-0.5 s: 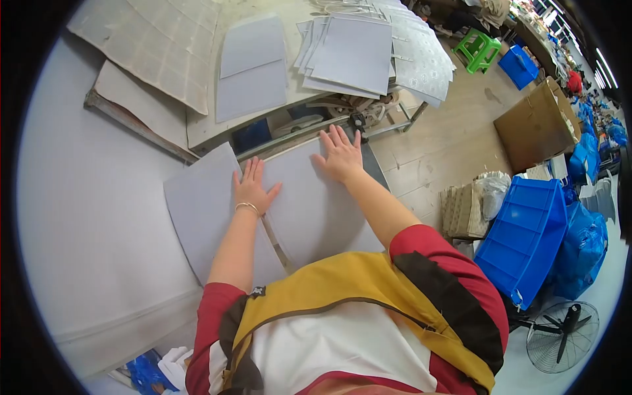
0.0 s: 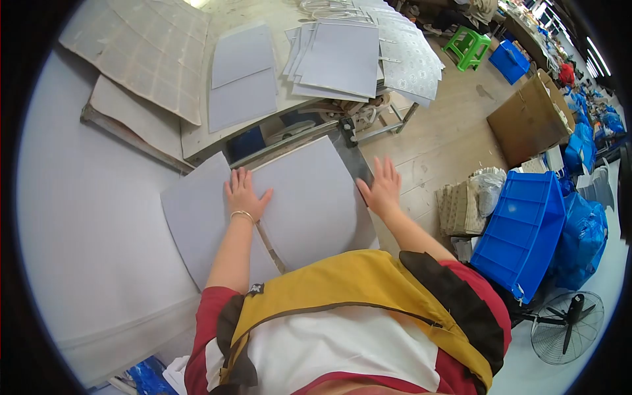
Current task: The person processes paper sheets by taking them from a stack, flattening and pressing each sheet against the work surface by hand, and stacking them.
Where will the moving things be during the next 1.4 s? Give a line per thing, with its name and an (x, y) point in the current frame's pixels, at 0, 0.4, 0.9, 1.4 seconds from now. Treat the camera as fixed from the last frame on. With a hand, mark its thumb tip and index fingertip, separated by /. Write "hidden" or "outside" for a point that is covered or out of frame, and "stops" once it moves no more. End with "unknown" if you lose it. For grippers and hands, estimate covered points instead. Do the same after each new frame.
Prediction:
folded white paper sheet: (311, 202) (318, 184) (333, 51) (311, 49)
left hand: (268, 191)/(246, 171) (254, 188)/(242, 178) (249, 194)/(230, 180) (241, 218)/(224, 212)
right hand: (357, 184)/(376, 161) (378, 196)/(376, 195) (355, 57)/(367, 49) (256, 231)/(243, 213)

